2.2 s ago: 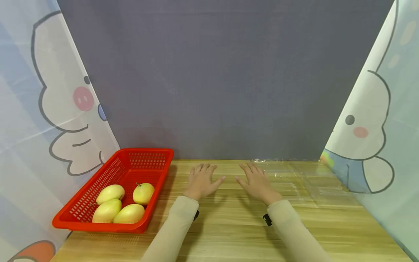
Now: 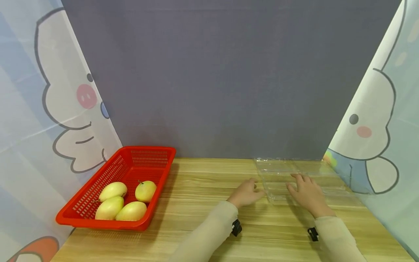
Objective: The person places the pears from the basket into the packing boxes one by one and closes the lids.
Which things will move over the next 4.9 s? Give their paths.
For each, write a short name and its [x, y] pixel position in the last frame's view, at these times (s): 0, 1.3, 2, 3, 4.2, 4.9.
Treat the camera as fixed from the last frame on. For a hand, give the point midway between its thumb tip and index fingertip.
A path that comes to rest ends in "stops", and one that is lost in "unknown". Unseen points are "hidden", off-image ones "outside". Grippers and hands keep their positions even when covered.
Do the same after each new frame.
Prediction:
clear plastic clamshell box: [280, 181] [280, 181] [280, 181] [275, 182] [263, 181] [254, 180]
left hand: [265, 189] [272, 191] [270, 190] [262, 190] [248, 188] [238, 187]
right hand: [293, 183] [296, 183] [298, 182] [304, 183] [288, 181] [278, 181]

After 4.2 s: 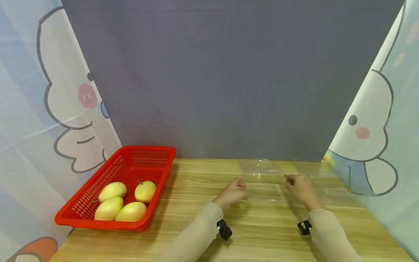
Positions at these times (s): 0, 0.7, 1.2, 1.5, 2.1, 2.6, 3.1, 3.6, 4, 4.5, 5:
clear plastic clamshell box: [263, 181] [254, 181] [249, 181] [244, 181] [236, 181] [231, 181] stops
left hand: [248, 189] [238, 188] [231, 188] [226, 188] [218, 188] [212, 188] stops
right hand: [289, 182] [278, 181] [271, 181] [267, 181] [259, 181] [254, 182] [252, 182] [253, 180] [254, 184] stops

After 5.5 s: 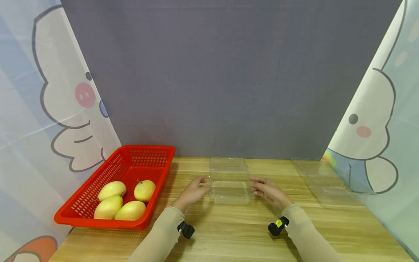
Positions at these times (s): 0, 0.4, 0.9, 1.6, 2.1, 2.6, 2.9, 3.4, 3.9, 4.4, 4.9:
left hand: [208, 184] [208, 183] [203, 173] [183, 168] [165, 162] [153, 163] [150, 167] [141, 180] [134, 190] [135, 193] [139, 193]

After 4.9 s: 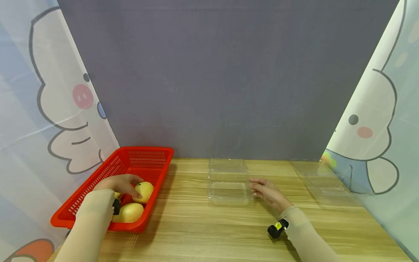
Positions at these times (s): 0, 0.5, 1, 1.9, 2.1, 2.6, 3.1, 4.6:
yellow pear with stem: [143, 192] [143, 192] [143, 192] [139, 192] [140, 192] [141, 192] [140, 192] [144, 175]
left hand: [137, 194] [139, 196] [141, 196] [136, 195] [137, 194] [139, 195] [138, 196] [142, 176]

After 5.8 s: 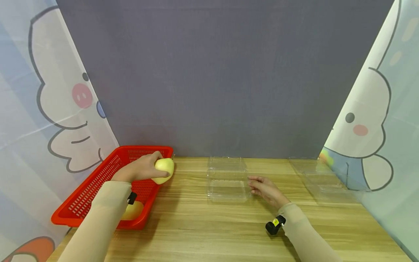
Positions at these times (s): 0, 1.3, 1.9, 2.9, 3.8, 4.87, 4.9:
yellow pear with stem: [162, 170] [191, 172] [208, 173] [225, 175] [236, 182] [237, 186] [237, 186]
left hand: [161, 171] [192, 173] [209, 173] [229, 174] [239, 182] [243, 187] [243, 186]

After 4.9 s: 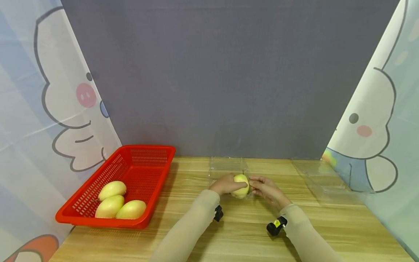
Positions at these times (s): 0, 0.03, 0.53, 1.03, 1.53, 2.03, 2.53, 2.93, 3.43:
left hand: [246, 187] [246, 187] [243, 181] [238, 178] [233, 174] [226, 169] [210, 166] [194, 165] [176, 161]

